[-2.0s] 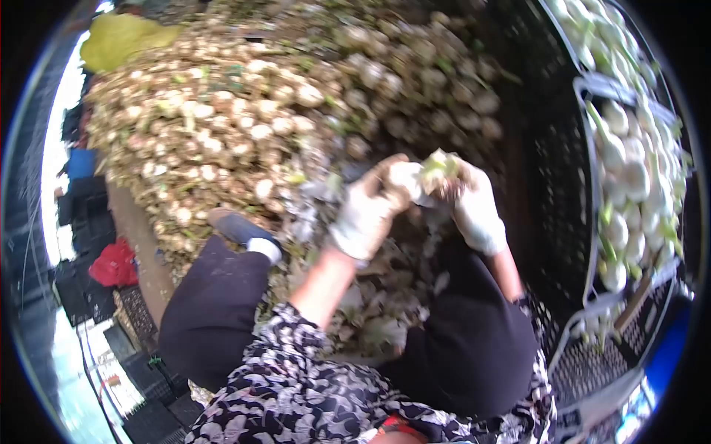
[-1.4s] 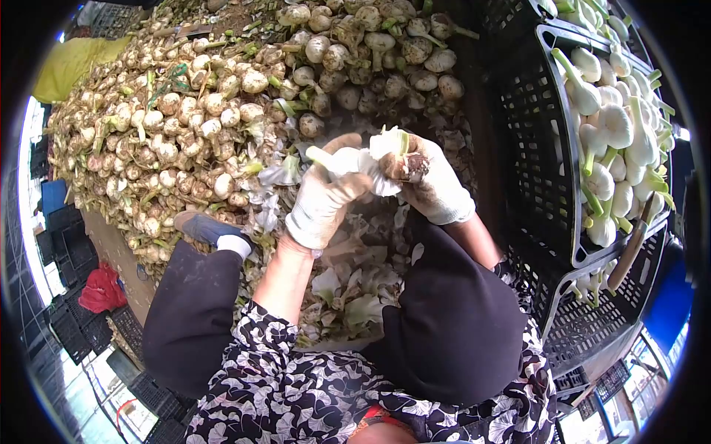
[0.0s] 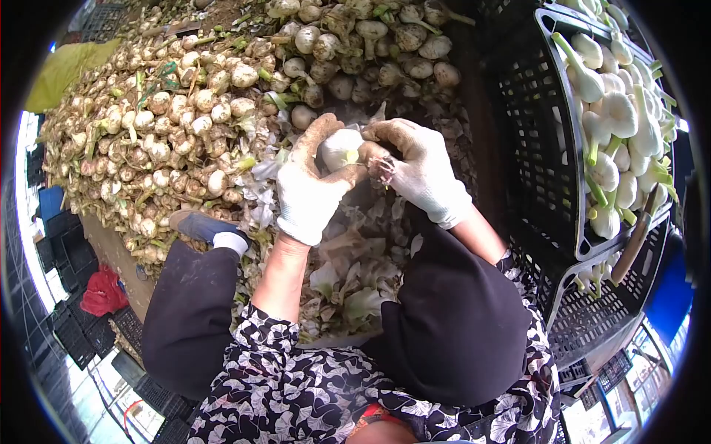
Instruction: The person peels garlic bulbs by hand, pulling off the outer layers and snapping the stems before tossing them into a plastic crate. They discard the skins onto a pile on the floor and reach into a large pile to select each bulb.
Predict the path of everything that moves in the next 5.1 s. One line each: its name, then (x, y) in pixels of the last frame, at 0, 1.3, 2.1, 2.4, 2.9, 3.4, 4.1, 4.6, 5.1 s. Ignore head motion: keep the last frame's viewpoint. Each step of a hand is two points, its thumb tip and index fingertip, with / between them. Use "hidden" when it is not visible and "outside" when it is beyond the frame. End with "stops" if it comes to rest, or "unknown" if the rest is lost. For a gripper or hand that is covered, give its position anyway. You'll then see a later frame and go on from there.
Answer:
small garlic bulb with pale green stem: (342, 149) (306, 155) (571, 286) stops
garlic bulb with slender green stem: (447, 73) (447, 73) (447, 73) (434, 73) (301, 126) (343, 139) (335, 138) (348, 144) (342, 151)
left hand: (361, 169)/(328, 117) (299, 135)/(302, 112) (397, 129)/(407, 117) (352, 153)/(364, 143) (274, 106)/(315, 112) (362, 166)/(330, 114) (323, 131)/(338, 116) (319, 134)/(356, 128) (336, 174)/(337, 120)
right hand: (370, 146)/(371, 134) (359, 171)/(359, 121) (442, 107)/(462, 89) (430, 76)/(444, 58) (394, 107)/(408, 79) (365, 117)/(356, 122) (365, 135)/(362, 125) (392, 130)/(377, 117) (389, 165)/(390, 149)

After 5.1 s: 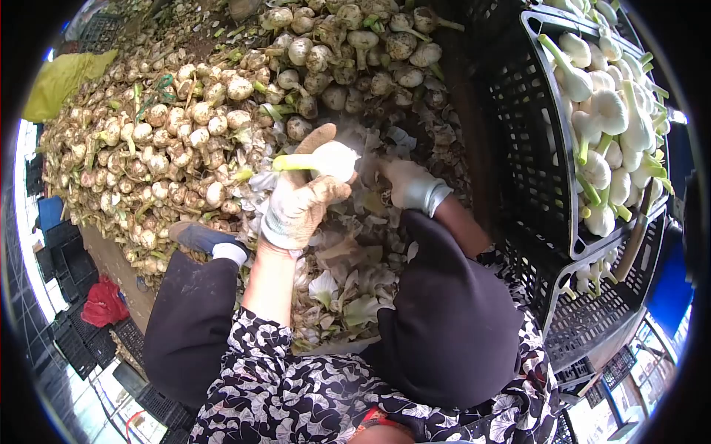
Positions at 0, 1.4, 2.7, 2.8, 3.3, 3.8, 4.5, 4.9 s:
large garlic bulb with thick green stem: (425, 54) (425, 54) (330, 137) (338, 140) (337, 142) (346, 138) (351, 145) (349, 164)
left hand: (329, 184)/(329, 131) (296, 128)/(323, 109) (336, 143)/(325, 111) (361, 159)/(328, 110) (373, 169)/(325, 112) (328, 138)/(339, 111) (325, 142)/(340, 118) (332, 147)/(352, 136)
right hand: (383, 173)/(383, 157) (370, 160)/(363, 142) (398, 106)/(380, 117) (377, 112)/(364, 128) (371, 131)/(362, 126) (401, 112)/(372, 121) (374, 142)/(372, 120) (378, 161)/(370, 141)

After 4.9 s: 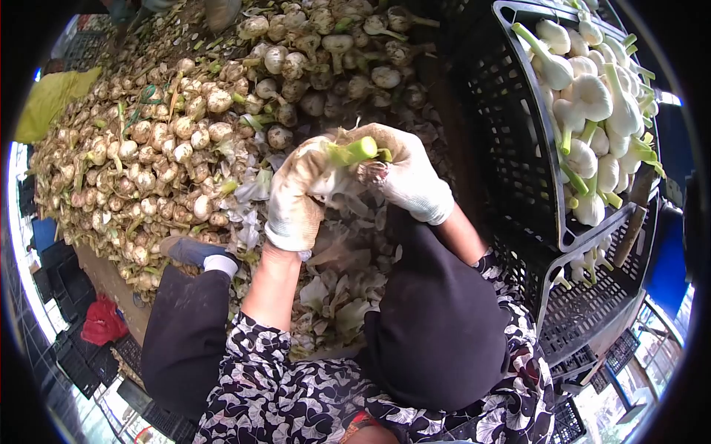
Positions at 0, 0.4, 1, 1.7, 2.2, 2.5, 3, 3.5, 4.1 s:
large garlic bulb with thick green stem: (330, 170) (327, 166) (323, 191) (300, 154) (285, 185) (291, 176) (272, 168) (299, 171) (309, 176)
left hand: (307, 156)/(328, 143) (286, 151)/(315, 135) (326, 219)/(332, 169) (306, 181)/(296, 135) (251, 160)/(287, 143) (261, 155)/(291, 127) (245, 145)/(274, 122) (268, 151)/(280, 131) (297, 160)/(288, 127)
right hand: (354, 166)/(345, 147) (366, 148)/(353, 142) (379, 186)/(365, 178) (319, 175)/(321, 140) (345, 157)/(346, 143) (324, 172)/(314, 136) (349, 213)/(339, 208) (338, 139)/(331, 140) (330, 163)/(332, 170)

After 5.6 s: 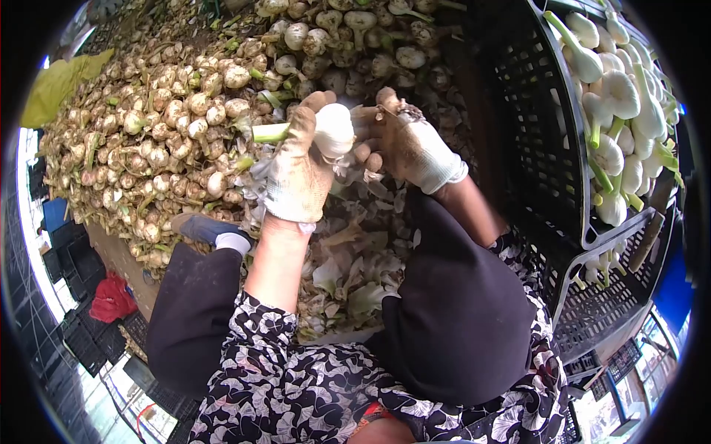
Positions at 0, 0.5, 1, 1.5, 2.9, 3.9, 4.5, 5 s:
large garlic bulb with thick green stem: (333, 130) (339, 145) (335, 145) (341, 135) (342, 142) (344, 135) hidden hidden
left hand: (301, 112)/(326, 97) (314, 119)/(332, 123) (312, 122)/(321, 124) (302, 118)/(320, 106) (307, 114)/(324, 121) (315, 99)/(330, 112) unknown
right hand: (384, 93)/(352, 118) (366, 121)/(354, 128) (362, 138)/(355, 143) (376, 135)/(379, 130) (396, 101)/(378, 102) (373, 149)/(371, 129) (386, 125)/(385, 116) (410, 74)/(415, 51)

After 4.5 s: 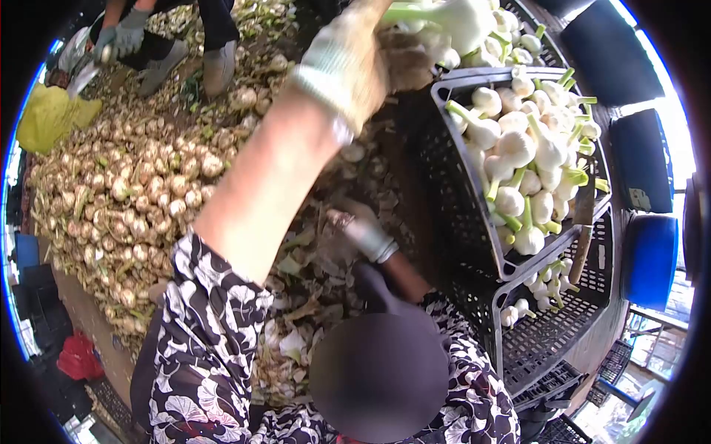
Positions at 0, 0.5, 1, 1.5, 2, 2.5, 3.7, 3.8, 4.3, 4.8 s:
large garlic bulb with thick green stem: (464, 20) (493, 46) (493, 46) hidden hidden hidden hidden hidden hidden hidden
small garlic bulb with straight stem: (348, 152) (349, 149) (300, 218) (294, 227) (298, 232) (294, 223) (289, 235) (291, 234) (291, 230) (290, 226)
left hand: (374, 4)/(396, 27) (277, 206)/(285, 208) (279, 209)/(299, 202) (316, 245)/(285, 204) (319, 251)/(291, 210) (291, 223)/(286, 207) (300, 250)/(288, 215) (300, 248)/(286, 215) (303, 242)/(286, 208) (279, 232)/(288, 205)
right hand: (332, 213)/(332, 206) (352, 166)/(356, 145) (300, 240)/(309, 200) (308, 199)/(300, 208) (312, 216)/(308, 217) (316, 219)/(313, 213) (318, 234)/(322, 214) (311, 225)/(310, 219) (314, 228)/(315, 220) (306, 236)/(311, 212)

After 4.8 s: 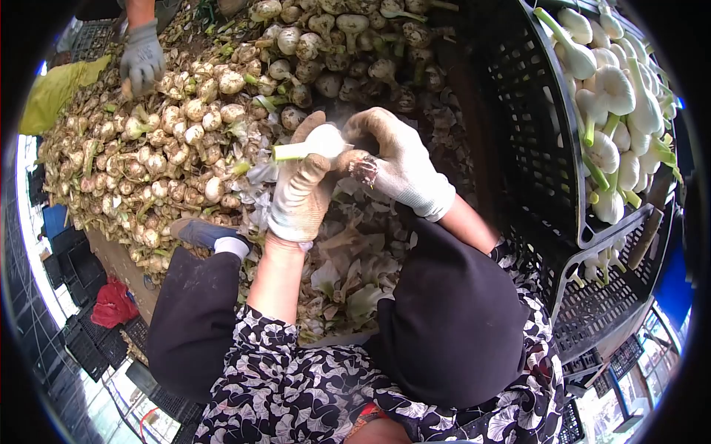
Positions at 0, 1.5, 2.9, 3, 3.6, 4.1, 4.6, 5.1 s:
small garlic bulb with straight stem: (324, 142) (323, 164) hidden hidden hidden hidden hidden hidden
small garlic bulb with thin stem: (382, 69) (382, 69) (346, 146) (339, 153) (347, 134) (336, 138) (339, 133) (332, 152)
left hand: (308, 151)/(322, 116) (312, 135)/(332, 118) (327, 129)/(345, 129) (321, 138)/(342, 134) (370, 155)/(331, 111) (357, 150)/(329, 119) (332, 145)/(332, 120) (335, 173)/(340, 123)
right hand: (345, 155)/(352, 125) (348, 165)/(341, 149) (365, 147)/(355, 126) (362, 156)/(349, 135) (372, 112)/(359, 117) (368, 135)/(361, 125) (380, 134)/(369, 136) (385, 125)/(391, 111)

